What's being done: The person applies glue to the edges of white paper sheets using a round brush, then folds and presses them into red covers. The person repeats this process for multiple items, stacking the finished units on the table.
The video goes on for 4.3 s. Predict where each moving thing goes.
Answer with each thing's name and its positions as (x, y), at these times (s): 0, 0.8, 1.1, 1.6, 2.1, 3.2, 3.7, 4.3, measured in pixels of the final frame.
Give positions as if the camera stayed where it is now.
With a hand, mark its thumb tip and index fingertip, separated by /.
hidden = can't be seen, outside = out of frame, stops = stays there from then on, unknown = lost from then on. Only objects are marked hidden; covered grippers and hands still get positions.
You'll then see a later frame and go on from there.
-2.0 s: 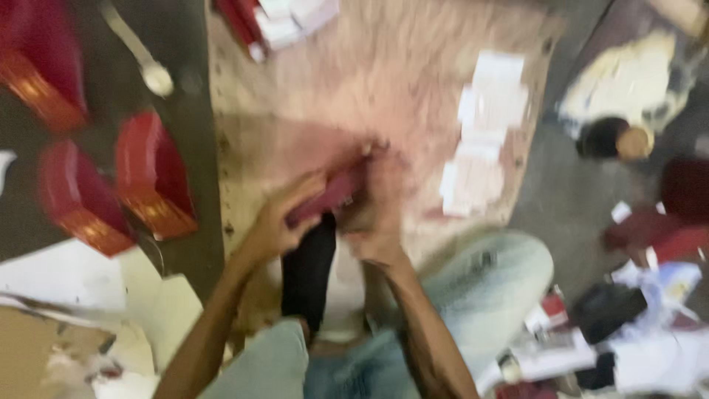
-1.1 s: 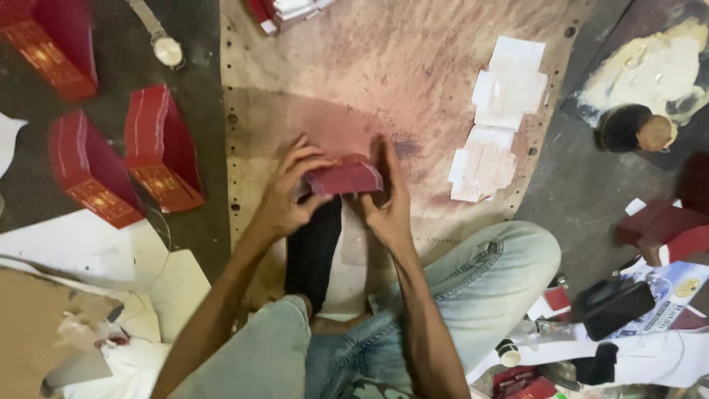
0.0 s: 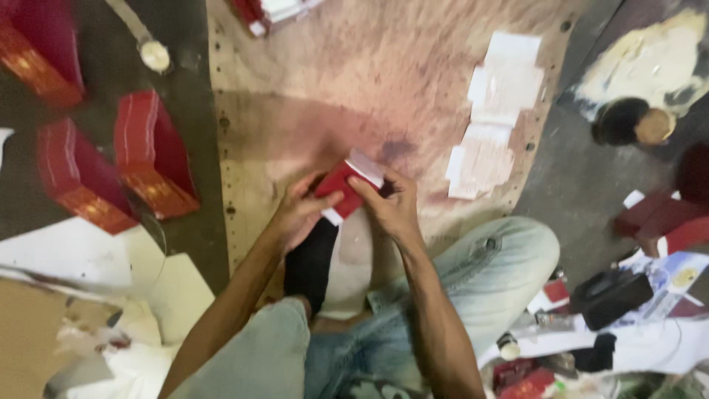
bundle of red covers with white ends: (348, 186) (333, 201) (342, 175) (355, 125) (350, 131) (404, 106) (414, 91) (417, 86)
left hand: (343, 184)/(344, 154) (346, 180)/(352, 162) (338, 167)/(337, 137) (313, 153)/(332, 118) (305, 156)/(325, 130) (384, 117)/(389, 100) (390, 108)/(419, 81) (398, 120)/(420, 92)
right hand: (342, 175)/(359, 145) (338, 171)/(346, 132) (368, 143)/(372, 109) (375, 100)/(412, 43) (377, 112)/(413, 59) (391, 115)/(457, 70) (388, 99)/(463, 47) (410, 77)/(509, 31)

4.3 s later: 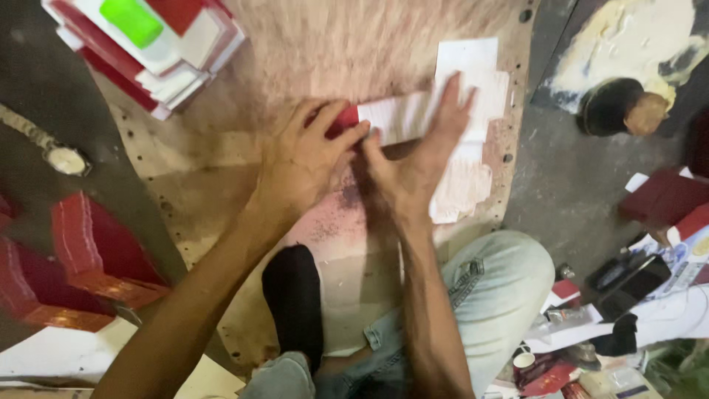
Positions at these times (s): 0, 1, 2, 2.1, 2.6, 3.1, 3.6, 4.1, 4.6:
bundle of red covers with white ends: (363, 117) (353, 123) (345, 128) (357, 129) (360, 126) (344, 131) (353, 121) stops
round glue brush with wooden handle: (626, 109) (661, 103) (388, 117) (413, 123) (466, 134) (376, 97) (461, 85) (437, 98) (427, 145)
left hand: (351, 158)/(367, 125) (341, 155)/(354, 127) (353, 152)/(332, 83) (358, 155)/(334, 86) (360, 152)/(337, 84) (352, 152)/(339, 89) (344, 150)/(380, 124) (342, 156)/(377, 122) (358, 151)/(328, 81)
right hand: (352, 111)/(447, 52) (617, 79)/(670, 59) (374, 132)/(405, 94) (391, 121)/(425, 87) (443, 142)/(458, 103) (360, 128)/(391, 89) (440, 104)/(465, 70) (419, 86)/(473, 50) (392, 135)/(444, 105)

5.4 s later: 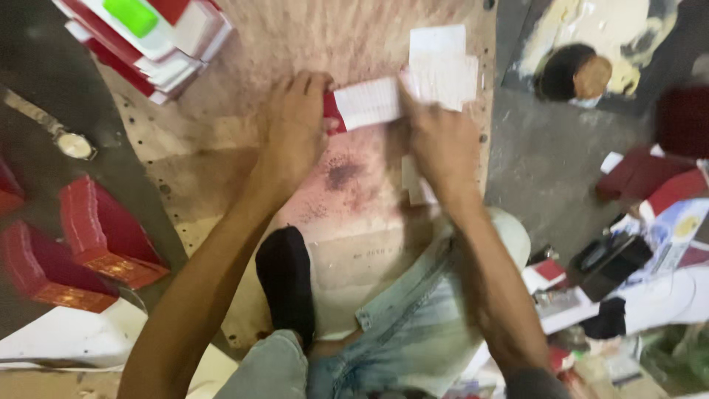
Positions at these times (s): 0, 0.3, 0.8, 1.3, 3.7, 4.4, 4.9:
bundle of red covers with white ends: (341, 109) (343, 107) (319, 119) (372, 106) outside hidden hidden
single red cover with white ends: hidden hidden (344, 123) (522, 84) hidden hidden hidden
bundle of red covers with wide white flaps: hidden hidden hidden hidden (343, 91) (324, 197) (317, 202)
left hand: (337, 123)/(329, 77) (333, 122)/(328, 88) (356, 135)/(334, 103) (350, 123)/(358, 87) (163, 12)/outside (324, 201)/(309, 168) (305, 199)/(300, 174)
right hand: (402, 106)/(385, 59) (357, 174)/(367, 114) (354, 128)/(438, 43) (531, 102)/(595, 82) (333, 93)/(353, 17) (319, 179)/(356, 136) (309, 187)/(319, 162)

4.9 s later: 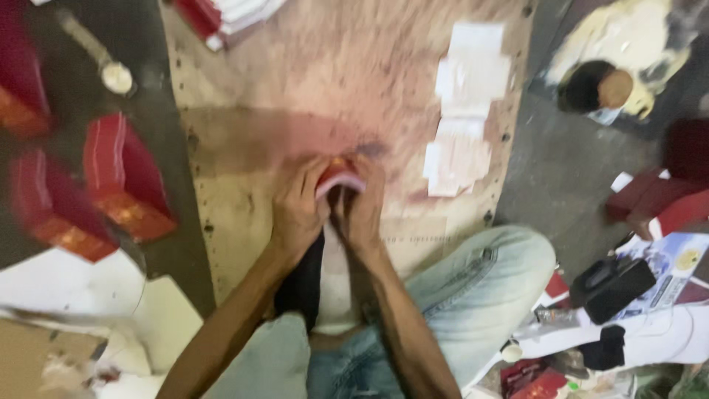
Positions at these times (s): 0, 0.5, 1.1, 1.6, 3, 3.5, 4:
round glue brush with wooden handle: (597, 88) (597, 88) (597, 88) (597, 88) (597, 88) (597, 88) (644, 81)
bundle of red covers with wide white flaps: (340, 177) (346, 184) (346, 182) (363, 192) (381, 163) stops
left hand: (330, 172)/(331, 143) (346, 179)/(349, 173) (350, 193)/(333, 179) (346, 200)/(334, 182) (349, 204)/(379, 179) (339, 206)/(374, 187) (385, 193)/(384, 182)
right hand: (333, 164)/(347, 140) (361, 196)/(361, 181) (370, 192)/(377, 192) (363, 196)/(367, 194) (383, 172)/(434, 152) (413, 152)/(461, 123) (668, 45)/(695, 39)

